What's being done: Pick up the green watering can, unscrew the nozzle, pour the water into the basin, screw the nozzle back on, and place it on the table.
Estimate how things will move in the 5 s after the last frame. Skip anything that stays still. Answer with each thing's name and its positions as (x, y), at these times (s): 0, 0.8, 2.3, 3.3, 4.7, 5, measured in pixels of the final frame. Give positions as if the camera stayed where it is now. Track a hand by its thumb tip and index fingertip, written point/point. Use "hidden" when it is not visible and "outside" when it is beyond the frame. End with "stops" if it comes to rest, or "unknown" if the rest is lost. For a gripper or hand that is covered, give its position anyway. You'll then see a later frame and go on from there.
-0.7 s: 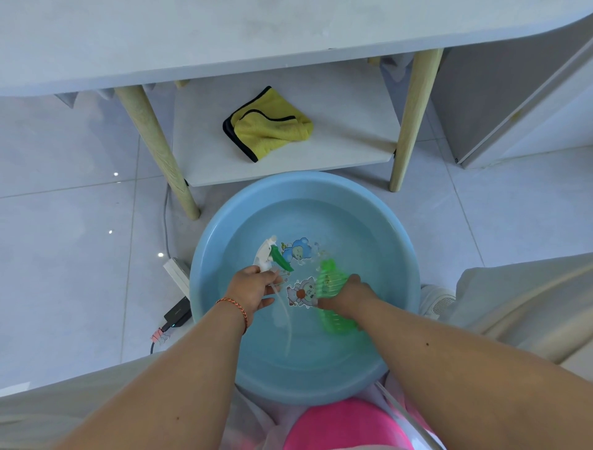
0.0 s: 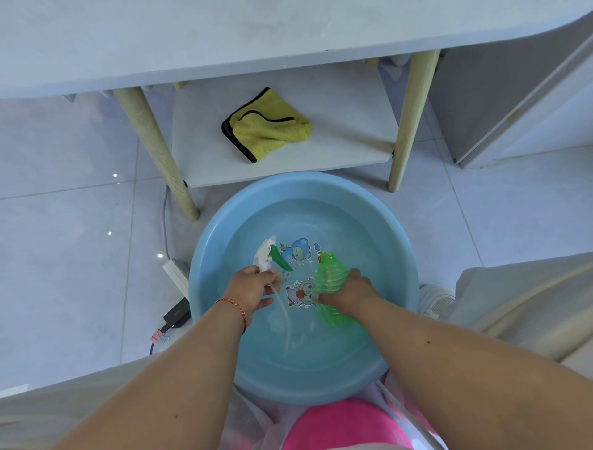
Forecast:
green ribbed spray bottle: (333, 288) (334, 287) (328, 276) (329, 238) (298, 244) (298, 246)
white spray nozzle with green trigger: (269, 256) (268, 257) (262, 261) (260, 260) (246, 163) (247, 152)
left hand: (275, 268)/(275, 271) (275, 269)/(275, 272) (268, 276)/(268, 277) (266, 275)/(266, 276) (277, 189)/(254, 176) (285, 189)/(261, 182)
right hand: (312, 295)/(352, 273) (314, 293)/(353, 273) (312, 287)/(338, 270) (311, 248)/(338, 228) (272, 282)/(290, 217) (267, 284)/(288, 215)

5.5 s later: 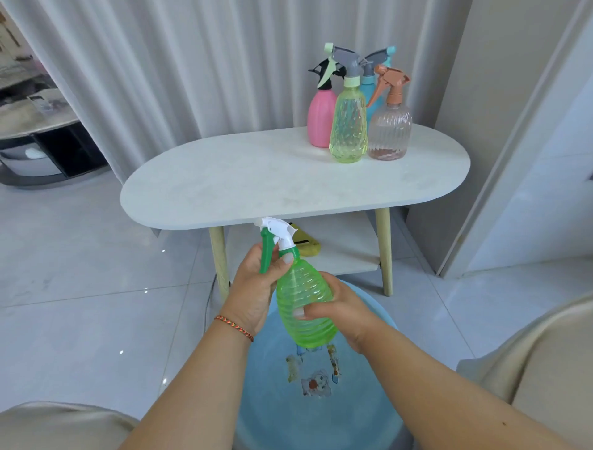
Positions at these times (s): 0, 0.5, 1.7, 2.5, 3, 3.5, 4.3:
green ribbed spray bottle: (306, 302) (307, 285) (304, 257) (301, 264) (311, 256) hidden hidden
white spray nozzle with green trigger: (279, 233) (260, 207) (262, 173) (257, 183) (292, 175) hidden hidden
left hand: (293, 258)/(291, 243) (285, 235)/(294, 222) (283, 201)/(291, 191) (289, 204)/(293, 199) (300, 199)/(304, 193) unknown
right hand: (295, 318)/(296, 281) (312, 288)/(284, 264) (307, 271)/(290, 236) (305, 273)/(283, 240) (316, 273)/(302, 232) unknown

